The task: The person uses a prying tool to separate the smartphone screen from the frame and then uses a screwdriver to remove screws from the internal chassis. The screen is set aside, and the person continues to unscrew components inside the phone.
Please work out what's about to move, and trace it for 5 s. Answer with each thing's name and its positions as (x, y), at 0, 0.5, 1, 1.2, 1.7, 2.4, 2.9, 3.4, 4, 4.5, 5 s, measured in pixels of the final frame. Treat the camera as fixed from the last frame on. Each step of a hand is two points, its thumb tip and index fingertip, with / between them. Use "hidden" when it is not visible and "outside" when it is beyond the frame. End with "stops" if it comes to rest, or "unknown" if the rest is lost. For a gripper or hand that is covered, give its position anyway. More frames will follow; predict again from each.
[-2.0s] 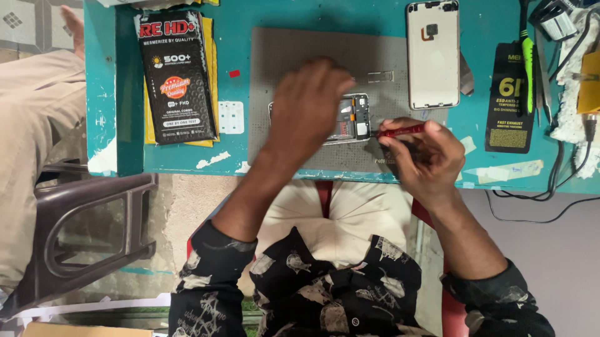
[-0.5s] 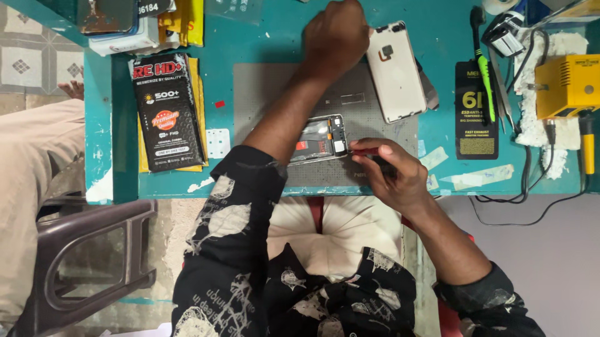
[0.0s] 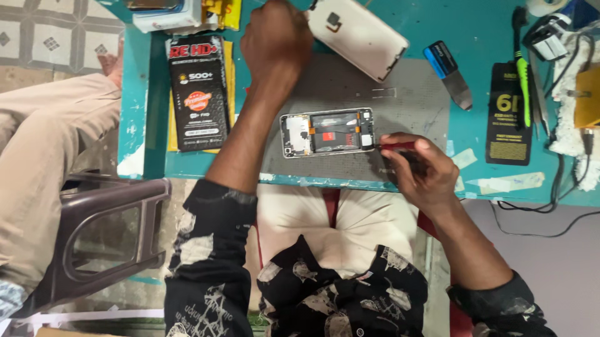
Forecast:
rose-gold phone back cover: (357, 36) (292, 53) (295, 73) stops
red precision screwdriver: (397, 146) (399, 146) (398, 149) (397, 145) (399, 141) (401, 140) (401, 139) (406, 137) (403, 139) (410, 137) (406, 134)
left hand: (300, 16)/(293, 25) (247, 61)/(242, 75) (254, 90)/(246, 101) (262, 102)/(250, 105) (312, 140)/(310, 125) (312, 141)/(311, 129) stops
right hand: (391, 153)/(419, 135) (391, 153)/(422, 137) (384, 155)/(412, 141) (386, 150)/(411, 133) (388, 149)/(413, 128) (396, 148)/(414, 129) (393, 157)/(415, 131) (388, 149)/(426, 124) (388, 158)/(421, 130) (393, 150)/(431, 124) (395, 153)/(420, 122)

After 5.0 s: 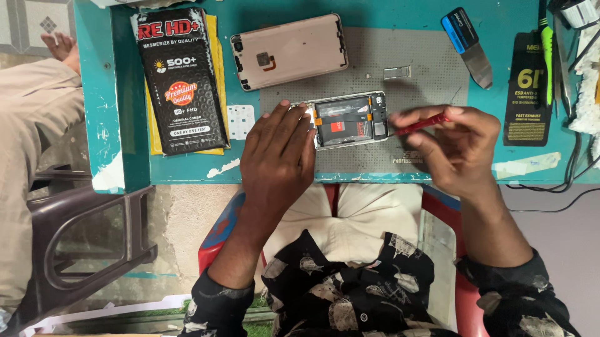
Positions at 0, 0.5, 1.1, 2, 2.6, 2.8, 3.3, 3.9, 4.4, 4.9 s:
red precision screwdriver: (422, 123) (429, 126) (414, 122) (407, 133) (409, 132) (450, 118) (428, 120) (424, 124) (420, 131) (417, 127)
left hand: (310, 131)/(307, 119) (310, 132)/(308, 120) (380, 142)/(383, 133) (382, 140)/(375, 134) (386, 141)/(376, 132) (387, 137)/(372, 132) (385, 147)/(375, 128) (385, 149)/(378, 123) (385, 145)/(384, 129) (385, 143)/(381, 128)
right hand: (406, 142)/(443, 110) (399, 139)/(454, 111) (401, 137)/(444, 113) (396, 140)/(428, 119) (399, 139)/(431, 119) (429, 126)/(494, 104) (413, 128)/(469, 101) (409, 133)/(461, 111) (408, 137)/(450, 122) (397, 140)/(446, 118)

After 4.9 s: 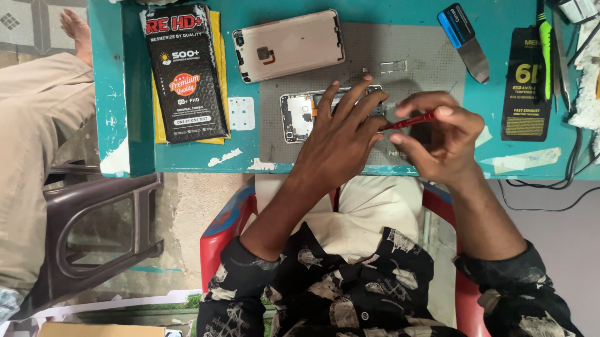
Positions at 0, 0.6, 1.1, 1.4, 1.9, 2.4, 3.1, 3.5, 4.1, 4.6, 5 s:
red precision screwdriver: (412, 121) (412, 117) (412, 120) (412, 122) (432, 112) (421, 123) (417, 126) (415, 123) (415, 118) (415, 121) (418, 123)
left hand: (384, 139)/(380, 125) (387, 136)/(381, 123) (385, 129)/(375, 123) (384, 131)/(372, 120) (387, 127)/(370, 122) (383, 143)/(377, 115) (383, 142)/(375, 116) (382, 140)/(377, 114) (362, 134)/(380, 123) (371, 134)/(380, 122) (380, 133)/(379, 127)
right hand: (395, 135)/(437, 110) (400, 132)/(437, 109) (398, 132)/(438, 104) (402, 134)/(442, 112) (418, 120)/(470, 99) (409, 131)/(458, 110) (403, 136)/(444, 114) (394, 133)/(440, 113) (401, 130)/(438, 106) (397, 132)/(446, 109) (399, 132)/(442, 113)

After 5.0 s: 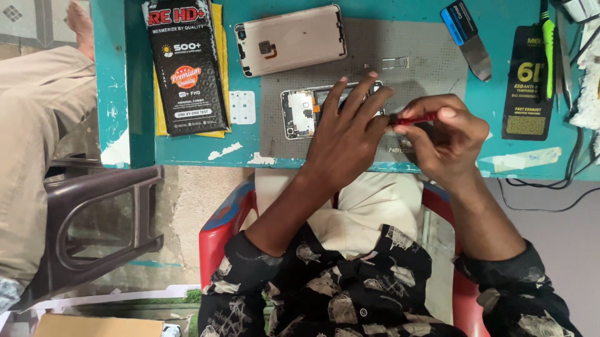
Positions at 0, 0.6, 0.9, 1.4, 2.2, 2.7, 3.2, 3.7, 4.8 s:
red precision screwdriver: (416, 118) (469, 96) (469, 93) (465, 93) (464, 94) (459, 97) (449, 88) (416, 51) (406, 56)
left hand: (379, 129)/(378, 123) (385, 121)/(370, 111) (382, 120)/(377, 107) (373, 126)/(371, 123) (382, 117)/(378, 110) (288, 37)/(292, 28) (324, 111)/(320, 84) (335, 137)/(311, 91) (336, 132)/(314, 90)
right hand: (398, 128)/(441, 108) (447, 103)/(515, 92) (449, 101)/(517, 84) (445, 100)/(514, 84) (443, 102)/(509, 84) (439, 106)/(504, 84) (430, 97)/(497, 59) (401, 71)/(447, 20) (394, 75)/(433, 30)

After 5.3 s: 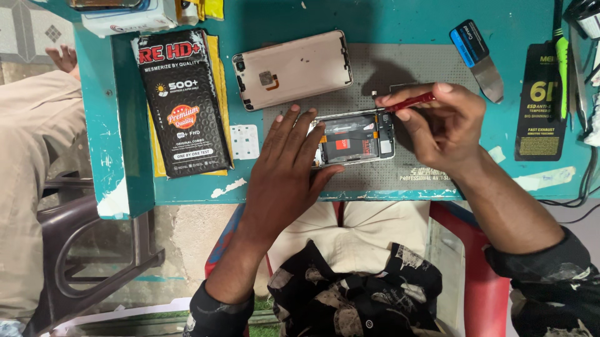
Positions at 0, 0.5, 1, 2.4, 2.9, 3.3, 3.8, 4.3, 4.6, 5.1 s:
red precision screwdriver: (409, 101) (406, 103) (409, 94) (417, 95) (429, 93) (443, 92) (445, 95) (441, 93) (443, 96) (443, 84)
left hand: (343, 171)/(320, 126) (343, 171)/(320, 125) (343, 170)/(320, 125) (341, 170)/(319, 126) (343, 165)/(321, 123) (383, 133)/(369, 101) (375, 119)/(370, 116) (379, 125)/(371, 114) (373, 117)/(366, 117) (280, 62)/(279, 69)
right hand: (402, 111)/(435, 87) (394, 116)/(432, 89) (400, 106)/(436, 76) (396, 111)/(447, 80) (405, 104)/(471, 74) (409, 103)/(496, 75) (411, 102)/(501, 75) (410, 101)/(495, 72) (410, 102)/(496, 75) (417, 94)/(500, 66)

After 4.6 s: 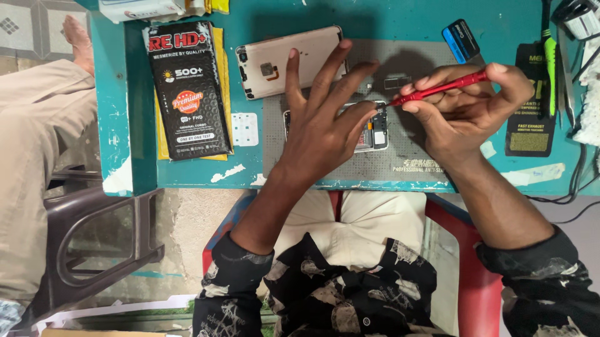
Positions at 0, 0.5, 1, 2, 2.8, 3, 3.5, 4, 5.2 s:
red precision screwdriver: (438, 89) (438, 78) (431, 92) (408, 105) (409, 102) (406, 107) (408, 103) (403, 102) (414, 95)
left hand: (373, 111)/(366, 111) (285, 59)/(284, 67) (292, 67)/(302, 62) (303, 80)/(309, 71) (331, 117)/(339, 105) (337, 124)/(345, 111) (355, 158)/(346, 117) stops
right hand: (408, 98)/(485, 66) (414, 89)/(488, 58) (410, 105)/(473, 70) (396, 114)/(430, 93) (393, 113)/(433, 90) (400, 111)/(425, 93) (402, 112)/(430, 85) (392, 113)/(422, 86) (399, 107)/(440, 75)

